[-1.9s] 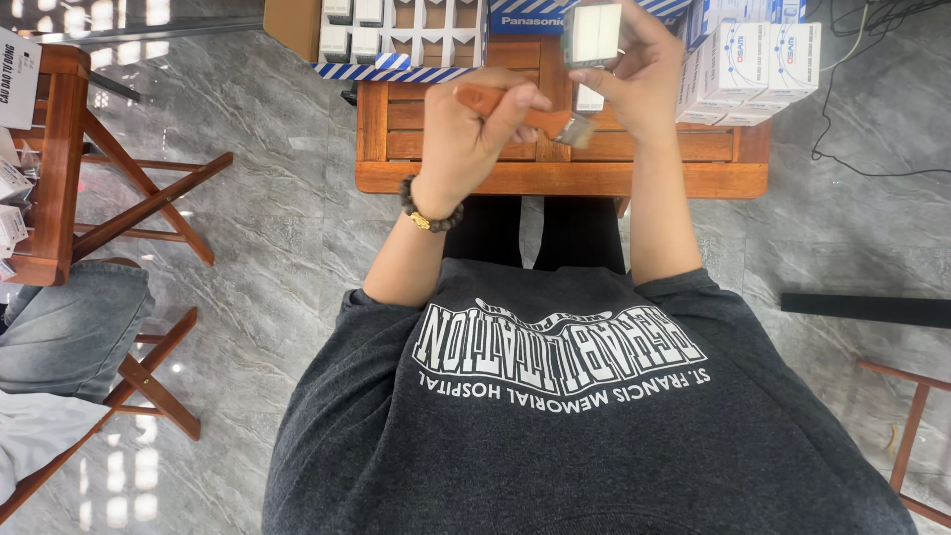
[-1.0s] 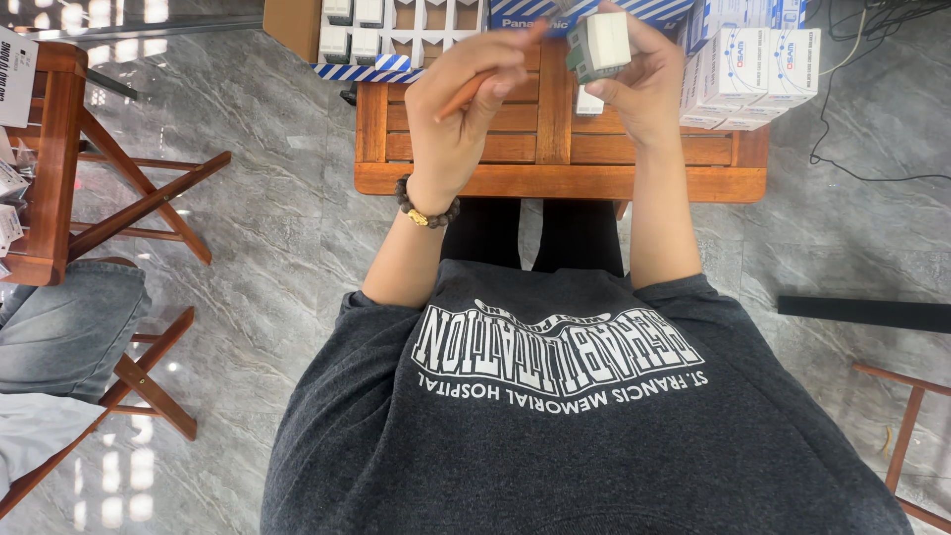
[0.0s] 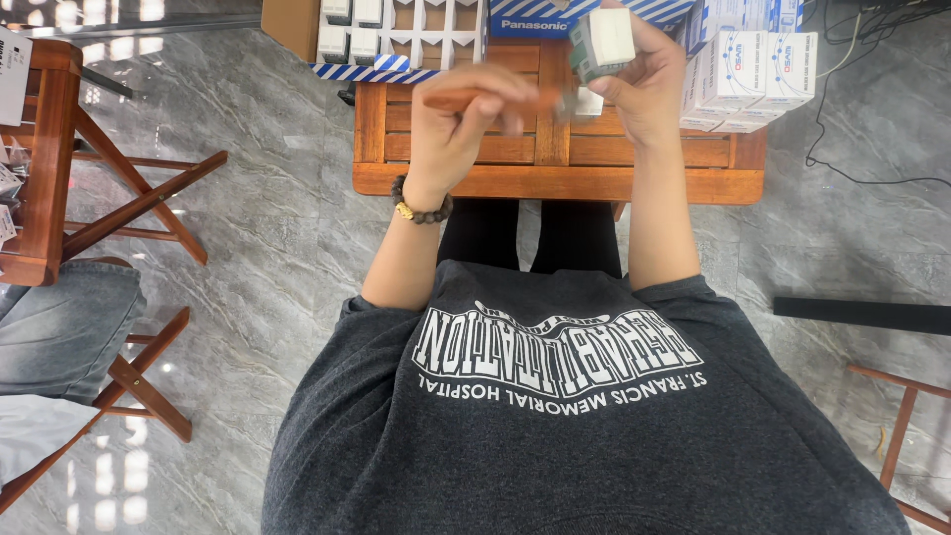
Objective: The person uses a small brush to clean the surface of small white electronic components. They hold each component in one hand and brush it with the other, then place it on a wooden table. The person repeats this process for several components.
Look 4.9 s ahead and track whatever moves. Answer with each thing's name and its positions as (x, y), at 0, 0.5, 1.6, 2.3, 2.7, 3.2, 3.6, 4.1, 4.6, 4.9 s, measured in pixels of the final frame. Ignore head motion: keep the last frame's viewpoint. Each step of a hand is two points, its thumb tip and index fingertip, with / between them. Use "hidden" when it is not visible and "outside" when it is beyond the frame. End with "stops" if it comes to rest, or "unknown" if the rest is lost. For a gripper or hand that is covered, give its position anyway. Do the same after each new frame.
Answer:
small brush with orange wooden handle: (508, 100) (515, 93) (525, 106) (514, 88) (537, 111) (550, 110) (541, 99) (523, 93) (534, 109) (536, 99)
white and green switch module: (605, 42) (609, 41) (613, 51) (615, 53) (625, 49) (631, 48) (626, 24) (603, 24) (610, 28) (602, 29)
left hand: (494, 95)/(525, 95) (503, 103)/(532, 88) (512, 104)/(532, 98) (515, 96)/(526, 89) (531, 135)/(553, 113) (546, 138)/(568, 115) (541, 115)/(555, 103) (529, 101)/(540, 92) (535, 125)/(549, 114) (538, 109)/(548, 102)
right hand: (591, 80)/(606, 6) (597, 80)/(609, 6) (591, 107)/(621, 32) (615, 104)/(622, 34) (638, 94)/(629, 39) (642, 91)/(626, 38) (644, 54)/(628, 12) (591, 54)/(621, 9) (598, 59)/(623, 28) (597, 58)/(617, 27)

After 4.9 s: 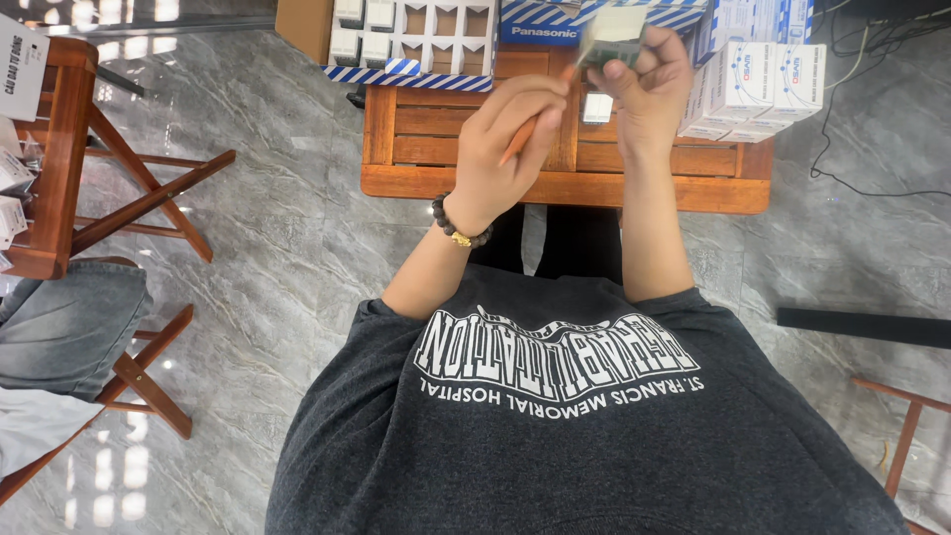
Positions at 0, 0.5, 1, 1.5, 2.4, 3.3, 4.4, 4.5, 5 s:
small brush with orange wooden handle: (548, 101) (553, 114) (559, 105) (527, 80) (566, 108) (554, 110) stops
left hand: (550, 111)/(560, 105) (557, 126)/(572, 117) (560, 121)/(575, 112) (530, 94)/(546, 90) (562, 119)/(583, 113) (566, 121)/(570, 129) (563, 115)/(568, 127) (561, 110)/(569, 122) (557, 107)/(557, 124)
right hand: (608, 63)/(629, 34) (617, 63)/(635, 40) (653, 43)/(648, 45) (642, 51)/(639, 28) (649, 48)/(652, 29) (610, 62)/(643, 41) (609, 62)/(645, 43) (608, 60)/(645, 43) (607, 65)/(657, 22)

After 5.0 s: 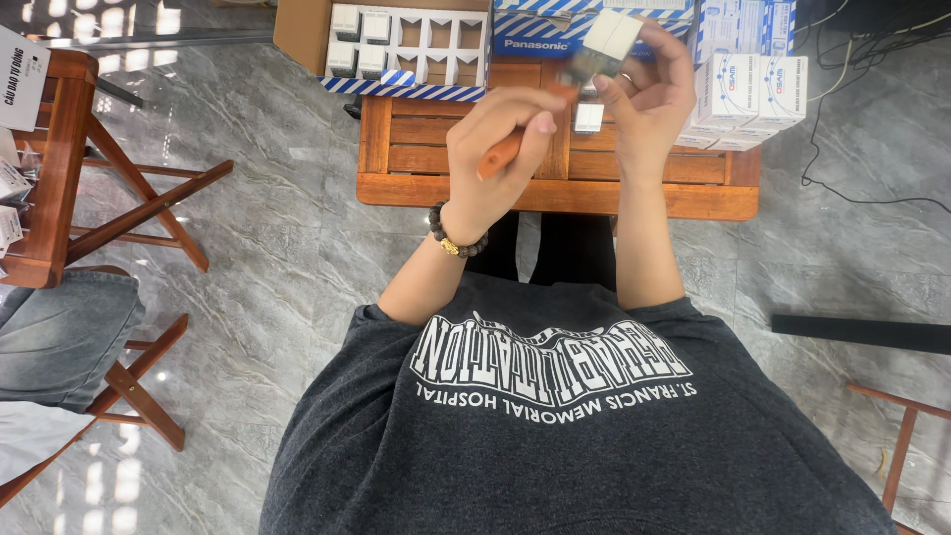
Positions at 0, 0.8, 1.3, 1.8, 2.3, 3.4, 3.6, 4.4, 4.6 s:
small brush with orange wooden handle: (541, 117) (547, 125) (552, 102) (552, 102) (549, 114) (527, 111) (506, 89) (550, 134) (554, 117)
white and green switch module: (609, 42) (625, 40) (625, 36) (614, 44) (617, 43) (600, 63) (607, 56) (599, 49) (600, 49)
left hand: (546, 115)/(547, 132) (555, 115)/(559, 134) (556, 120)/(557, 125) (565, 118)/(565, 119) (557, 120)/(556, 138) (526, 111)/(535, 128) (512, 96)/(518, 107) (535, 162)/(562, 140) (542, 136)/(560, 124)
right hand: (595, 75)/(642, 34) (612, 70)/(659, 15) (630, 67)/(657, 15) (599, 70)/(644, 25) (600, 68)/(653, 31) (580, 79)/(625, 48) (583, 79)/(633, 46) (622, 57)/(587, 46) (622, 60)/(590, 48)

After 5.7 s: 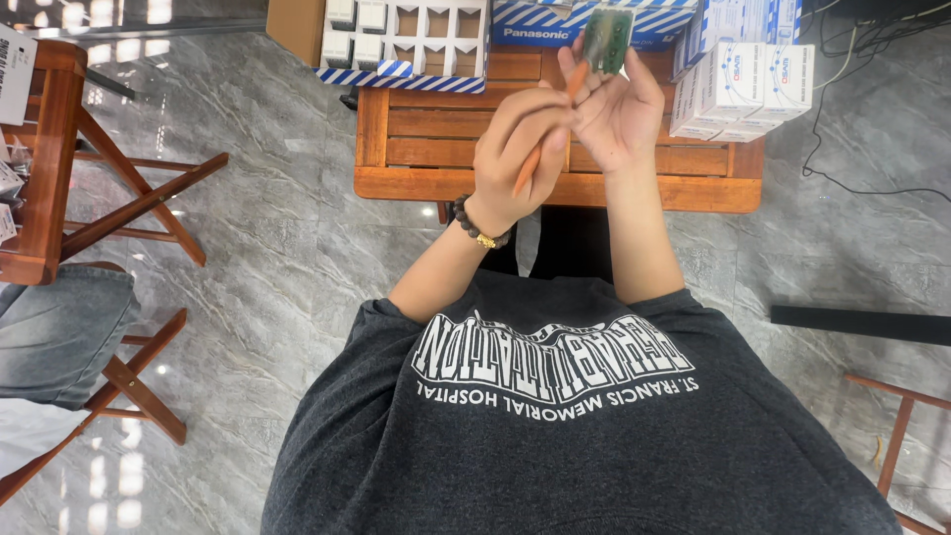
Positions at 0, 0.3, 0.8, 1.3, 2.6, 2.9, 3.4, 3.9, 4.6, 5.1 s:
small brush with orange wooden handle: (562, 110) (561, 95) (558, 109) (553, 127) (516, 104) (522, 107) (543, 114) (560, 135) (529, 129) (540, 121)
white and green switch module: (608, 39) (614, 39) (612, 39) (610, 44) (609, 43) (607, 44) (611, 34) (611, 33) (604, 57) (590, 60)
left hand: (556, 133)/(571, 116) (562, 129)/(573, 101) (553, 116)/(567, 117) (547, 122)/(563, 139) (525, 96)/(525, 118) (531, 104)/(528, 123) (555, 120)/(559, 123) (571, 144)/(566, 153) (533, 113)/(526, 140) (545, 119)/(547, 132)
right hand: (629, 54)/(591, 32) (628, 53)/(602, 31) (634, 49)/(603, 33) (630, 54)/(596, 39) (628, 56)/(588, 55) (624, 57)/(585, 56) (630, 49)/(582, 51) (632, 47)/(598, 35) (593, 77)/(628, 31) (570, 74)/(600, 43)

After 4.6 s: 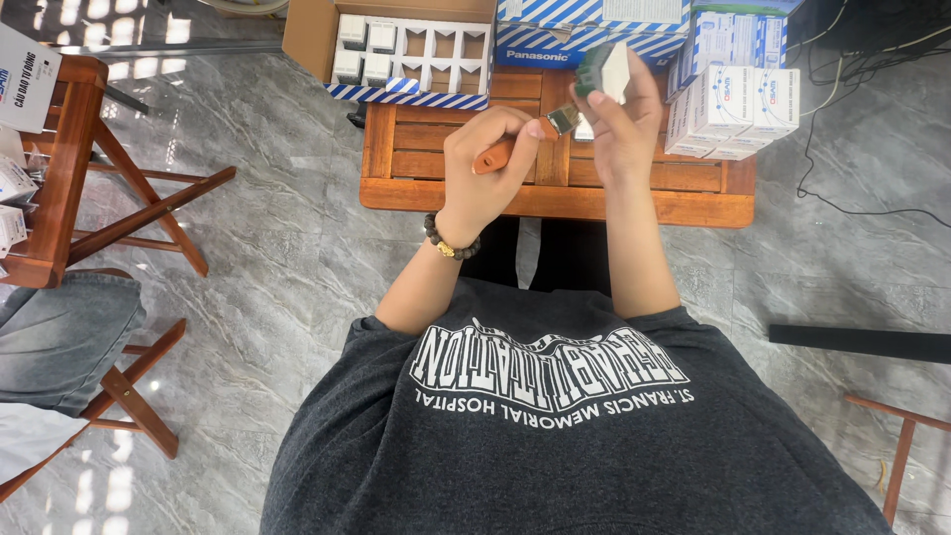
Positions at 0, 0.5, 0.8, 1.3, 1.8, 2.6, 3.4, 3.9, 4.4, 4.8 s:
small brush with orange wooden handle: (530, 137) (541, 128) (537, 120) (520, 120) (518, 111) (472, 78) (497, 110) (508, 145) (499, 134) (532, 141)
white and green switch module: (602, 74) (588, 75) (581, 77) (573, 82) (571, 88) (564, 109) (594, 94) (597, 87) (609, 73) (601, 85)
left hand: (535, 121)/(527, 148) (546, 126)/(547, 139) (538, 119)/(543, 130) (522, 103)/(527, 124) (523, 86)/(530, 114) (462, 67)/(474, 61) (476, 92)/(492, 115) (495, 112)/(512, 145) (505, 74)/(522, 105) (564, 68)/(592, 78)
right hand: (591, 93)/(624, 50) (569, 89)/(598, 60) (572, 97)/(592, 60) (577, 103)/(598, 81) (569, 103)/(585, 111) (554, 129)/(589, 103) (590, 119)/(616, 73) (593, 110)/(625, 63) (586, 95)/(631, 67) (573, 95)/(618, 96)

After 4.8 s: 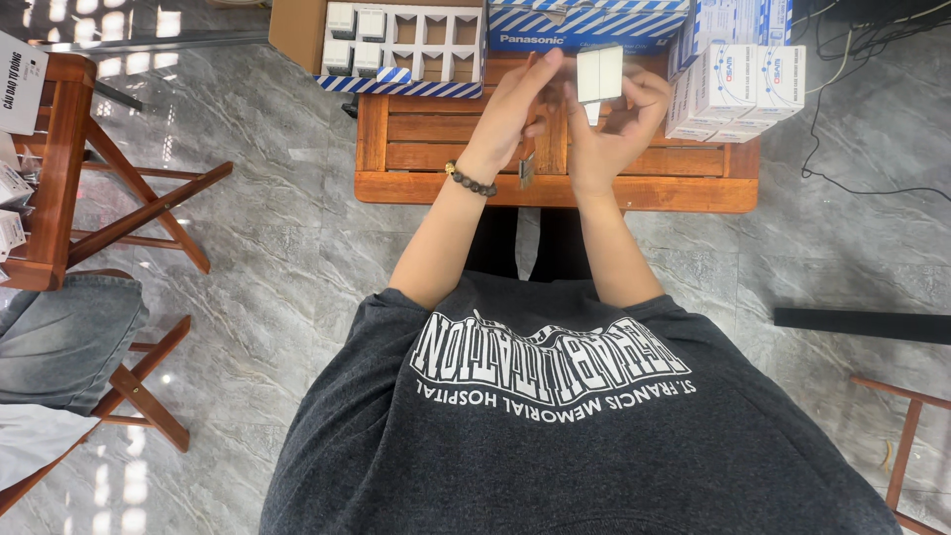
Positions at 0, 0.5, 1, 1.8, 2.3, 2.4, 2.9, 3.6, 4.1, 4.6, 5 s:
small brush with orange wooden handle: (529, 134) (525, 126) (529, 127) (531, 123) (515, 110) (516, 106) (512, 104) (513, 112) (512, 100) (523, 106) (518, 107)
white and green switch module: (599, 73) (593, 78) (597, 75) (594, 74) (573, 70) (577, 74) (573, 68) (572, 77) (563, 85) (576, 89) (572, 82)
left hand: (560, 57)/(590, 66) (573, 57)/(552, 86) (577, 72)/(583, 76) (583, 95)/(583, 75) (564, 89)/(564, 56) (566, 95)/(564, 59) (566, 92)/(563, 57) (563, 99)/(561, 65) (549, 67)/(550, 78) (570, 97)/(567, 71) (573, 112)/(565, 63)
right hand: (569, 84)/(617, 84) (565, 87)/(610, 92) (568, 90)/(614, 91) (570, 89)/(608, 89) (614, 69)/(597, 23) (607, 54)/(585, 29) (571, 85)/(584, 23) (577, 85)/(580, 35) (562, 92)/(568, 46) (585, 68)/(576, 57) (574, 85)/(580, 42)

